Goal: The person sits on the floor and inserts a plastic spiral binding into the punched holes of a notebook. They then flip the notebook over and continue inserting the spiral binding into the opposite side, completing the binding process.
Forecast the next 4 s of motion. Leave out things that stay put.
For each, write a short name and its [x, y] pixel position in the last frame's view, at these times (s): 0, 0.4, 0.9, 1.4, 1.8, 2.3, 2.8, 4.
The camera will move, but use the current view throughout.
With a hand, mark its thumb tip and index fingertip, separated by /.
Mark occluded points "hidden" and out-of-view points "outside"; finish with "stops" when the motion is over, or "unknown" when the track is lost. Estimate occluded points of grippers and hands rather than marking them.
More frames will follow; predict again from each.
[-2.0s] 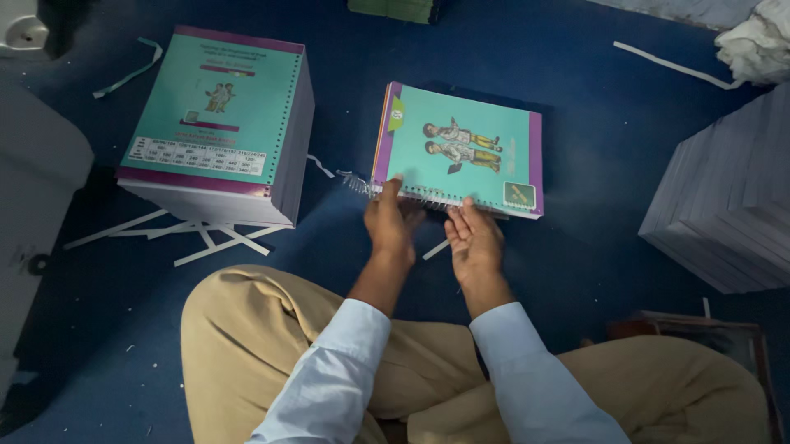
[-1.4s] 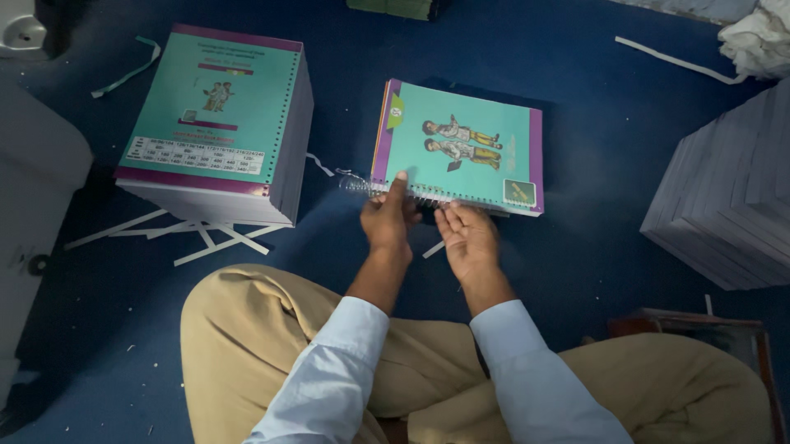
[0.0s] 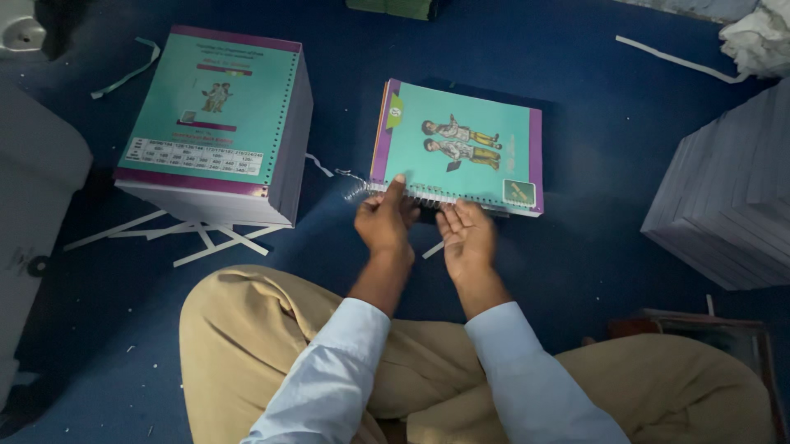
right hand: [466, 199]/[462, 197] [463, 193]/[462, 198] [495, 205]/[488, 203] [498, 206]/[495, 202] [500, 198]/[484, 199] [500, 197]/[484, 197] [502, 189]/[481, 205] [479, 201]/[476, 199]

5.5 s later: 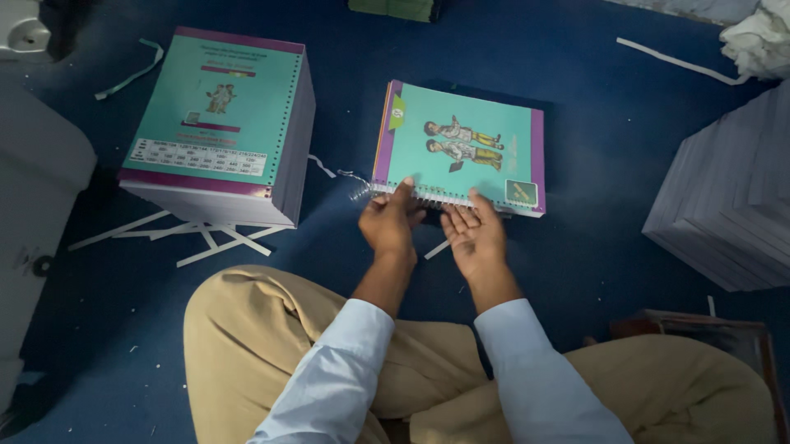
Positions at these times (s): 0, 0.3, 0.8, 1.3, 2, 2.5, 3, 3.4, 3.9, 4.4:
left hand: [408, 182]/[399, 193] [406, 180]/[402, 189] [425, 183]/[416, 193] [415, 185]/[410, 189] [414, 179]/[409, 189] [412, 185]/[408, 186] [409, 185]/[405, 184] [411, 185]/[405, 192] [398, 180]/[403, 183] [408, 175]/[400, 190]
right hand: [476, 194]/[467, 196] [463, 198]/[466, 199] [477, 202]/[469, 199] [478, 190]/[469, 208] [510, 210]/[502, 207] [509, 202]/[493, 204] [507, 195]/[491, 210] [511, 194]/[482, 207] [500, 197]/[488, 209] [487, 202]/[482, 200]

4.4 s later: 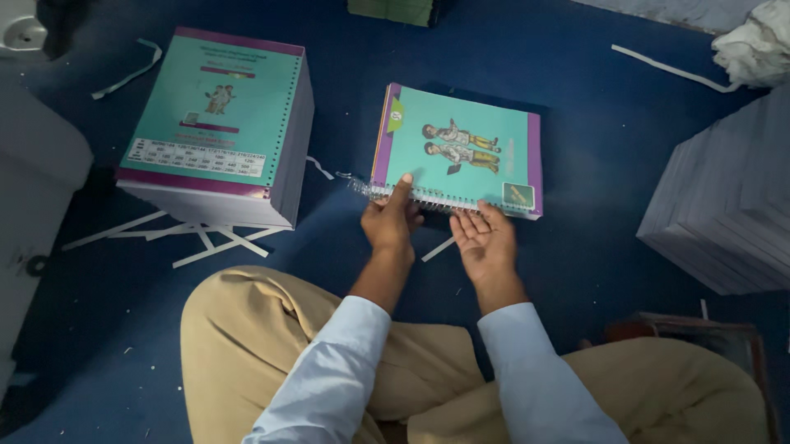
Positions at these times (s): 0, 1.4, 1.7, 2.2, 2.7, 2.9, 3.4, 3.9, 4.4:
left hand: [408, 176]/[400, 191] [432, 194]/[422, 197] [421, 181]/[417, 196] [399, 180]/[399, 192] [410, 183]/[411, 182] [420, 181]/[415, 189] [418, 177]/[413, 186] [398, 180]/[403, 179] [407, 181]/[397, 195]
right hand: [486, 204]/[480, 201] [468, 197]/[465, 206] [463, 206]/[461, 200] [472, 199]/[465, 201] [480, 198]/[473, 204] [485, 194]/[476, 199] [512, 205]/[493, 203] [515, 200]/[488, 211] [517, 195]/[491, 212]

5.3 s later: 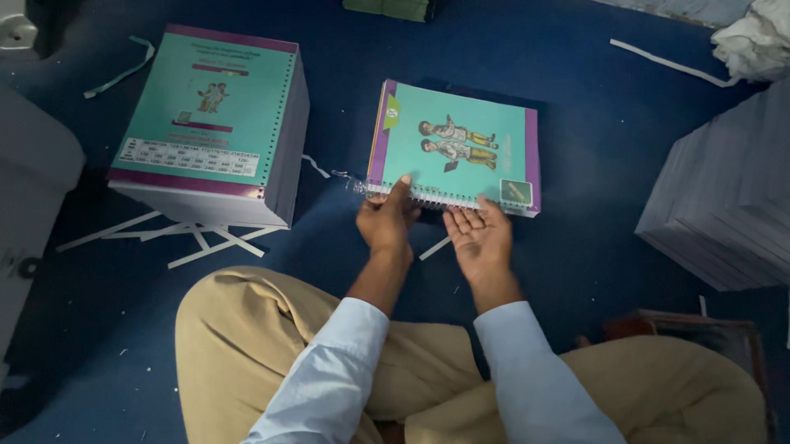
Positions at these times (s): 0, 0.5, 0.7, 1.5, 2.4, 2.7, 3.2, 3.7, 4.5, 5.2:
left hand: [407, 179]/[393, 191] [431, 194]/[423, 195] [430, 187]/[417, 198] [393, 177]/[381, 194] [407, 177]/[401, 187] [404, 177]/[402, 179] [393, 188]/[396, 183] [398, 171]/[394, 187] [399, 179]/[405, 193] [396, 173]/[396, 189]
right hand: [486, 199]/[472, 197] [475, 193]/[466, 204] [467, 201]/[464, 195] [480, 200]/[476, 198] [515, 203]/[492, 202] [514, 203]/[488, 208] [516, 193]/[489, 213] [489, 200]/[485, 199] [466, 201]/[467, 199] [455, 201]/[457, 198]

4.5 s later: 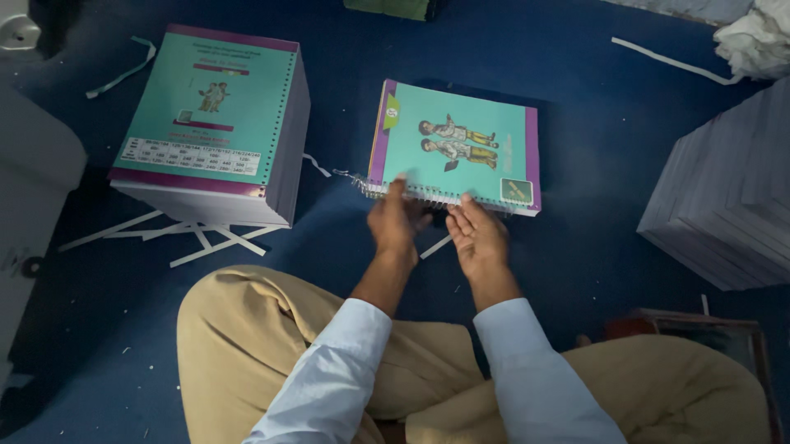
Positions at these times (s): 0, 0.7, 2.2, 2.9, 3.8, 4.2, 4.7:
left hand: [400, 178]/[406, 192] [397, 171]/[397, 187] [392, 174]/[399, 182] [401, 176]/[399, 183] [406, 176]/[399, 193] [425, 187]/[414, 196] [391, 185]/[398, 187]
right hand: [467, 199]/[468, 198] [457, 200]/[458, 197] [484, 195]/[476, 199] [521, 203]/[497, 210] [499, 201]/[492, 201] [508, 196]/[485, 200] [487, 191]/[480, 203]

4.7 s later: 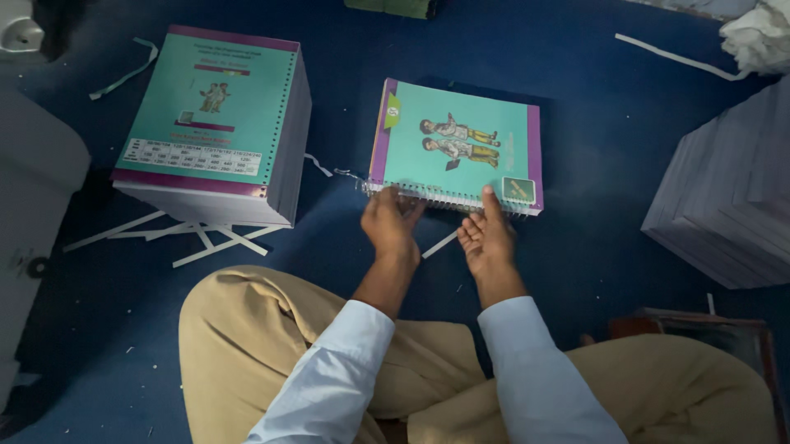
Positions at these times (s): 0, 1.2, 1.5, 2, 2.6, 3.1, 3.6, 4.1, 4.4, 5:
left hand: [391, 184]/[398, 186] [393, 177]/[403, 191] [432, 187]/[427, 191] [429, 183]/[424, 191] [396, 183]/[397, 185] [400, 172]/[393, 192] [394, 180]/[392, 188] [396, 182]/[398, 181] [409, 181]/[404, 190] [397, 183]/[398, 194]
right hand: [488, 189]/[481, 201] [495, 195]/[489, 198] [516, 191]/[498, 200] [528, 197]/[504, 206] [531, 187]/[502, 209] [528, 201]/[508, 198] [526, 194]/[495, 205] [494, 194]/[485, 201] [486, 194]/[474, 193] [479, 193]/[471, 197]

